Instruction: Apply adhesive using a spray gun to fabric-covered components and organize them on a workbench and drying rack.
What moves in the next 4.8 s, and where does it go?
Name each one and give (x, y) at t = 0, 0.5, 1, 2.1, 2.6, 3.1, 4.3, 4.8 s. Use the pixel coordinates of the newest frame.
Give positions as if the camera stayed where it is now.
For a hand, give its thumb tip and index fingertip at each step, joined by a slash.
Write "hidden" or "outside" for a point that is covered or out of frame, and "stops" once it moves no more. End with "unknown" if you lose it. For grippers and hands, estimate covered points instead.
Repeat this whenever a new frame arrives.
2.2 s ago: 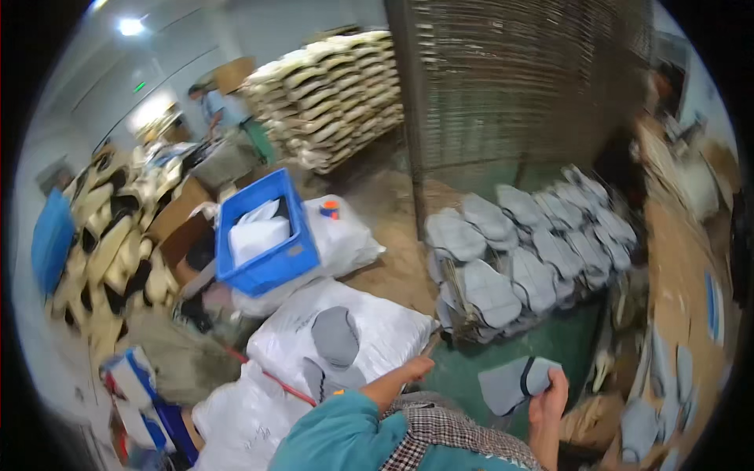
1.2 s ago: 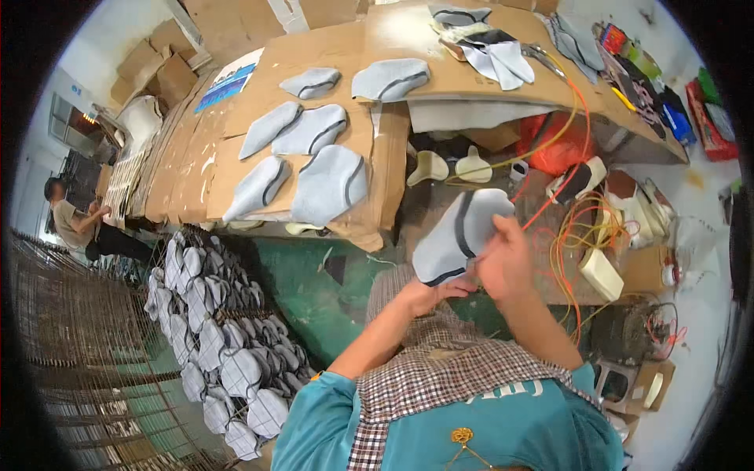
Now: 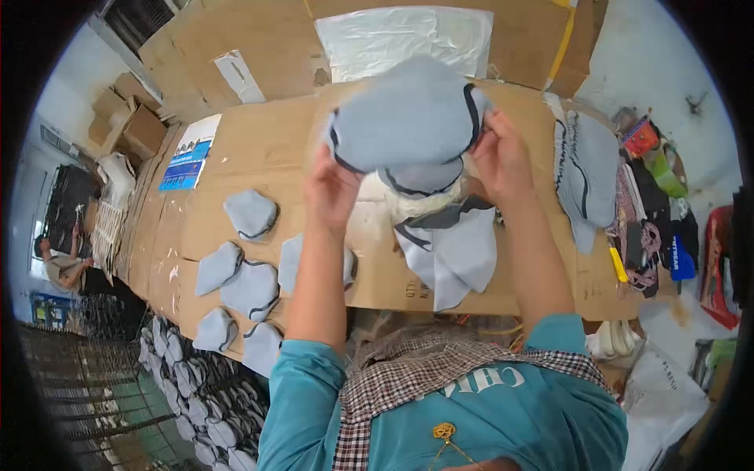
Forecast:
grey fabric piece with black trim: (406, 115) (414, 163) (413, 164) (413, 160) (413, 160) (413, 160) (413, 160) hidden
stack of grey fabric pieces: (593, 171) (593, 171) (593, 171) (592, 149) (591, 126) (587, 87) (379, 67) (416, 174)
left hand: (328, 157)/(340, 132) (364, 197)/(366, 194) (372, 136)/(362, 130) (376, 137)/(366, 133) (366, 117)/(351, 116) (507, 98)/(535, 117) (313, 81)/(323, 53) (377, 204)/(386, 198)
right hand: (487, 118)/(477, 107) (457, 170)/(451, 172) (494, 162)/(492, 159) (570, 132)/(582, 126) unknown

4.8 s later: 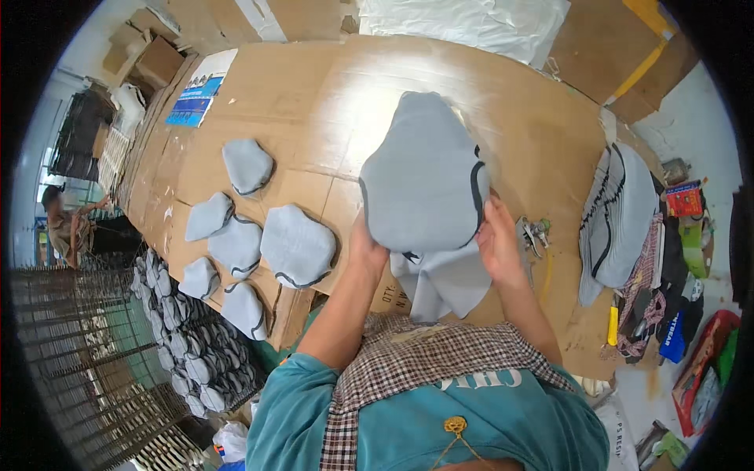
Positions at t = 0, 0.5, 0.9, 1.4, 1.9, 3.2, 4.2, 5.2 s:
stack of grey fabric pieces: (424, 174) (432, 155) (430, 152) (439, 154) (432, 160) stops
metal spray gun: (533, 237) (533, 237) (526, 243) (565, 293) (524, 441) outside (637, 382) (639, 423)
left hand: (370, 200)/(384, 191) (400, 168)/(370, 162) (394, 151)/(378, 141) (417, 207)/(429, 160) (293, 239)/(300, 253) (253, 262)/(254, 255) (334, 254)/(330, 242) (355, 235)/(356, 219)
right hand: (491, 204)/(483, 198) (457, 183)/(464, 164) (519, 251)/(531, 227) (553, 303)/(571, 274) (505, 448)/(536, 418) outside/(520, 439) (627, 403)/(641, 363) (612, 466)/(655, 385)

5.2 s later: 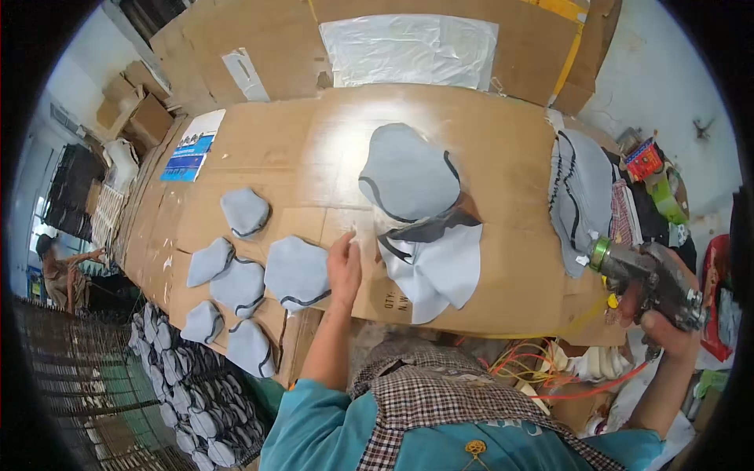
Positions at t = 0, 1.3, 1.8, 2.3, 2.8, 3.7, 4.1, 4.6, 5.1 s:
metal spray gun: (648, 279) (669, 252) (676, 224) (654, 222) (516, 247) (362, 243) (344, 235) (322, 229) (349, 246)
grey fabric piece with black trim: (408, 171) (408, 171) (408, 171) (411, 174) (254, 231) (209, 226) (181, 209) (161, 200) (199, 222)
left hand: (353, 245)/(352, 233) (345, 268)/(341, 260) (393, 219)/(388, 222) (389, 213)/(390, 215) (200, 226)/(205, 232) (209, 233)/(215, 234) (149, 217)/(152, 214) (155, 217)/(156, 214) (209, 223)/(209, 227)
right hand: (648, 322)/(644, 250) (677, 280)/(669, 224) (683, 252)/(668, 210) (662, 246)/(646, 206) (524, 270)/(506, 225) (345, 261)/(368, 235) (331, 254)/(349, 232) (309, 244)/(331, 222) (334, 266)/(359, 238)

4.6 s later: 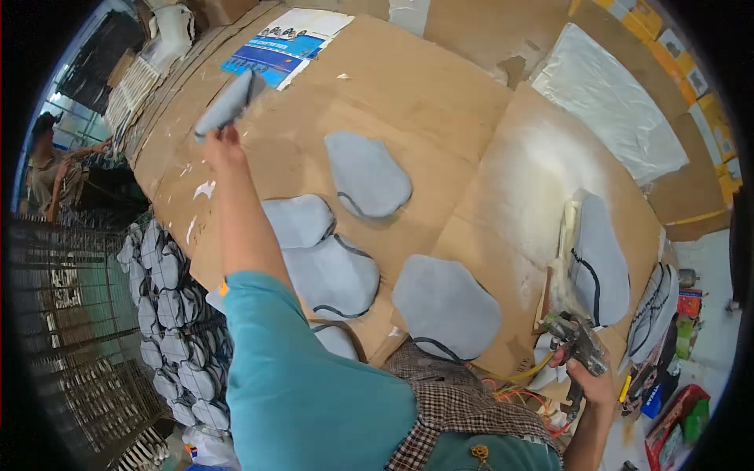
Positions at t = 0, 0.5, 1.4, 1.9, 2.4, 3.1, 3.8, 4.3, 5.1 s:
metal spray gun: (577, 344) (592, 373) (604, 470) outside (642, 457) (671, 411) (656, 441) (674, 438) (675, 439)
grey fabric piece with black trim: (229, 104) (279, 154) stops
left hand: (212, 129)/(215, 124) (295, 163)/(290, 166) (424, 307)/(429, 297) (438, 293)/(423, 277) (320, 313)/(341, 299) (453, 342)/(428, 325) (566, 297)/(574, 281) (568, 317)/(579, 303) (482, 341)/(480, 329)
right hand: (569, 362)/(573, 327) (582, 393)/(592, 360) outside/(609, 457) outside/(620, 461) (630, 469)/(651, 438) (666, 422)/(674, 396) (650, 453)/(661, 427) (666, 454)/(679, 419) (663, 458)/(682, 422)

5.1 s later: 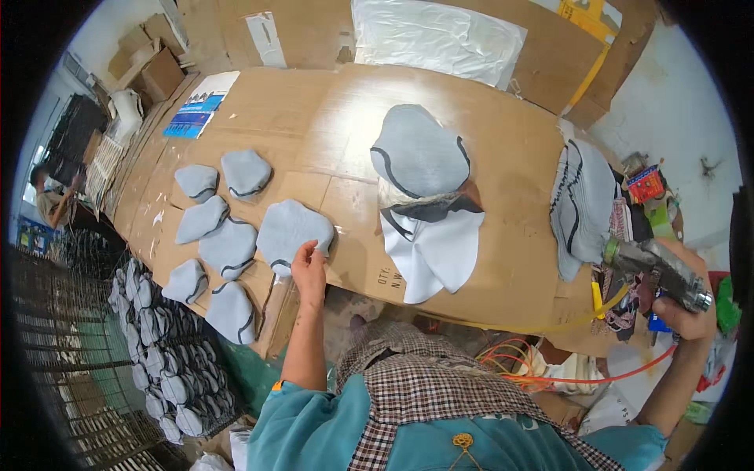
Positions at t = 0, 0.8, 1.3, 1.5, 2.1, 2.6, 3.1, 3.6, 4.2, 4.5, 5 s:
metal spray gun: (660, 271) (671, 264) (661, 267) (645, 253) (430, 281) (286, 266) (271, 255) (385, 260) (550, 364) (490, 364) (503, 298)
grey fabric piece with black trim: (421, 150) (421, 150) (420, 149) (425, 151) (223, 245) (118, 243) (160, 251) stops
left hand: (319, 251)/(317, 243) (359, 220)/(357, 215) (400, 188)/(398, 191) (400, 182)/(400, 184) (172, 253)/(178, 257) (99, 254)/(101, 256) (159, 259)/(173, 261) (185, 253)/(192, 250) (266, 218)/(258, 215) (244, 239)/(247, 233) (198, 278)/(210, 269)
right hand: (655, 315)/(650, 238) (668, 293)/(667, 243) (663, 291)/(657, 241) (642, 275)/(635, 236) (439, 301)/(421, 274) (279, 286)/(286, 261) (260, 272)/(280, 248) (369, 289)/(391, 241) (530, 389)/(553, 344) (467, 386)/(497, 333) (472, 326)/(504, 264)

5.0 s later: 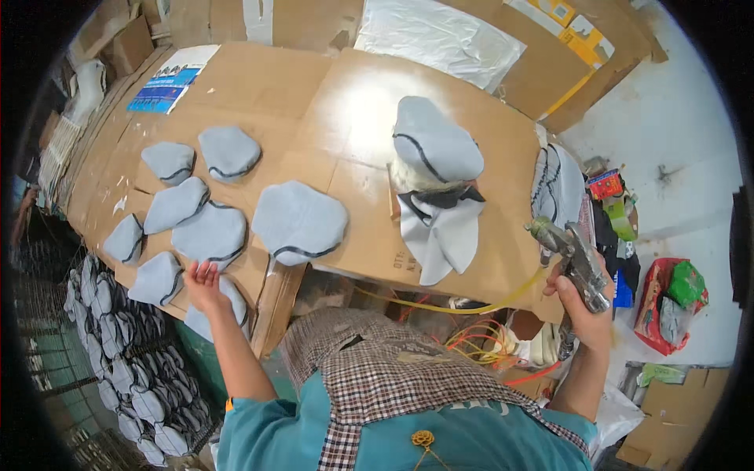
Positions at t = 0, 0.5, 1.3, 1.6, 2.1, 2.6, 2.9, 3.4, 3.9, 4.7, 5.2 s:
metal spray gun: (573, 261) (606, 214) (617, 255) (619, 279) (641, 255) (644, 228) (646, 239) (652, 234) (645, 232) (594, 209) (503, 216)
grey fabric piece with black trim: (437, 138) (437, 138) (437, 138) (437, 138) (437, 138) (437, 138) (437, 138) (437, 138) (435, 141) (458, 150) (417, 195)
left hand: (184, 273)/(196, 262) (218, 278)/(220, 269) (291, 212)/(293, 207) (306, 202)/(311, 198) (300, 235)/(299, 229) (281, 252)/(285, 246) (286, 246)/(285, 238) (369, 205)/(360, 200) (421, 177)/(414, 180) (440, 170)/(437, 175) (381, 192)/(378, 200)
right hand: (557, 282)/(566, 239) (599, 235)/(589, 202) (609, 272)/(604, 248) (610, 297)/(608, 269) (635, 272)/(630, 243) (639, 251)/(632, 209) (642, 261)/(636, 219) (650, 253)/(643, 223) (646, 249)/(637, 221) (590, 222)/(585, 201) (452, 240)/(438, 230)

